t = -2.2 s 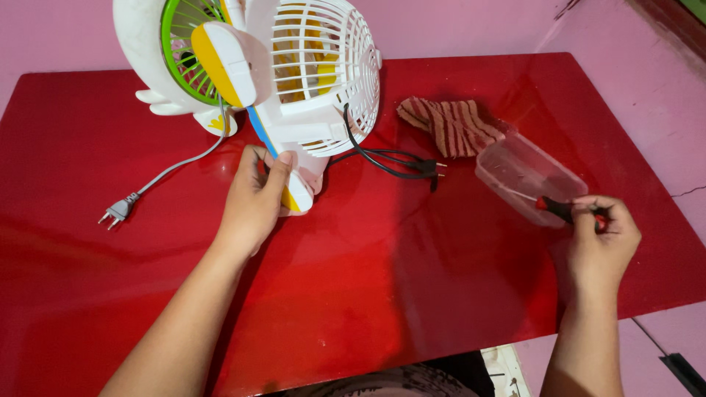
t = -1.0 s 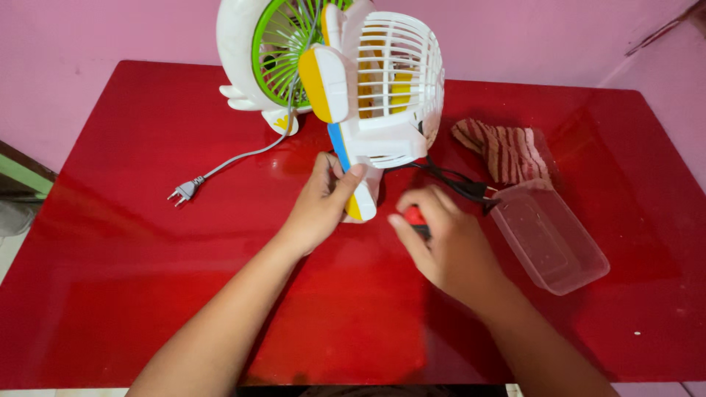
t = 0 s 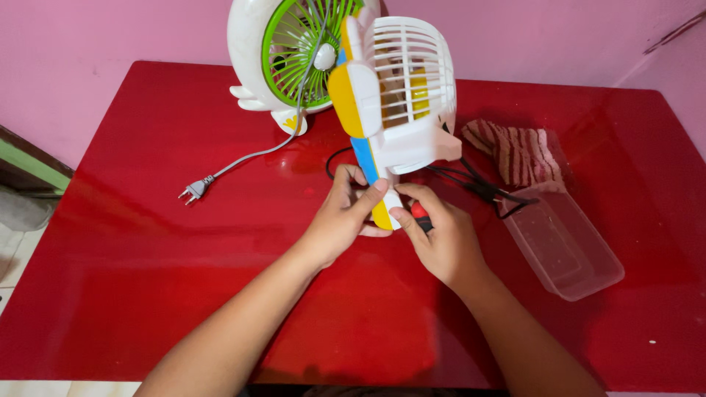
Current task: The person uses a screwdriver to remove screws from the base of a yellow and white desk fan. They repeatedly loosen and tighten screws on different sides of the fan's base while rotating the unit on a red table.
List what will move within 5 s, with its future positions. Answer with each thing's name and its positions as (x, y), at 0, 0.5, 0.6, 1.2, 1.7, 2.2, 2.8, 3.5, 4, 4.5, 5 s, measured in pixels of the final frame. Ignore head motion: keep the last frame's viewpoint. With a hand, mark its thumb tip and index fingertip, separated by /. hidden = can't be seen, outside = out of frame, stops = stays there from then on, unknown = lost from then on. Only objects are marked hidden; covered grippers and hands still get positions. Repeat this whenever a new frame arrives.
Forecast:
yellow and white desk fan: (395, 108) (395, 109) (396, 108) (396, 109) (367, 101) (368, 112) (371, 134) (400, 158) (397, 160) (391, 159) (397, 158)
red and black screwdriver: (421, 216) (430, 214) (434, 213) (423, 219) (465, 261) (531, 226) (478, 281) (417, 239) (423, 230) (409, 230) (377, 221)
left hand: (380, 181)/(369, 184) (375, 176)/(367, 182) (375, 177)/(366, 181) (388, 186)/(363, 155) (359, 173)/(337, 141) (302, 148)/(321, 145) (296, 154)/(316, 163) (334, 180)/(344, 198) (344, 201)/(330, 194) (366, 217)/(363, 205) (385, 237)/(384, 227)
right hand: (394, 208)/(402, 184) (404, 204)/(411, 193) (407, 204)/(411, 192) (402, 213)/(407, 194) (435, 230)/(437, 211) (511, 200)/(521, 185) (460, 281)/(464, 249) (428, 250)/(451, 223) (430, 236)/(451, 209) (402, 235)/(421, 208) (370, 239)/(368, 213)

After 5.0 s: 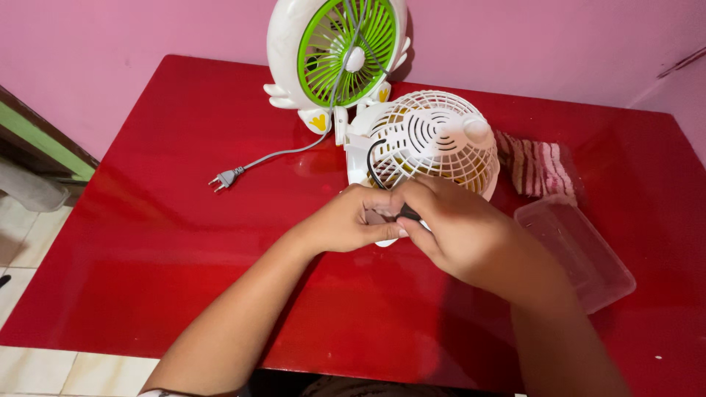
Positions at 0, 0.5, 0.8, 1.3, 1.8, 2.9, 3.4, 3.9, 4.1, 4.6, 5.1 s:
left hand: (406, 232)/(405, 224) (401, 241)/(412, 222) (407, 239)/(413, 217) (408, 242)/(419, 213) (407, 240)/(411, 217) (405, 239)/(403, 224) (405, 238)/(407, 219) (410, 242)/(407, 220) (409, 237)/(408, 211) (412, 241)/(398, 220) (410, 242)/(400, 220)
right hand: (398, 231)/(398, 206) (409, 233)/(391, 207) (406, 234)/(401, 200) (404, 238)/(389, 204) (405, 237)/(393, 206) (402, 236)/(386, 206) (401, 235)/(387, 206) (411, 237)/(386, 216) (409, 234)/(402, 205) (406, 213)/(419, 199) (406, 214)/(416, 197)

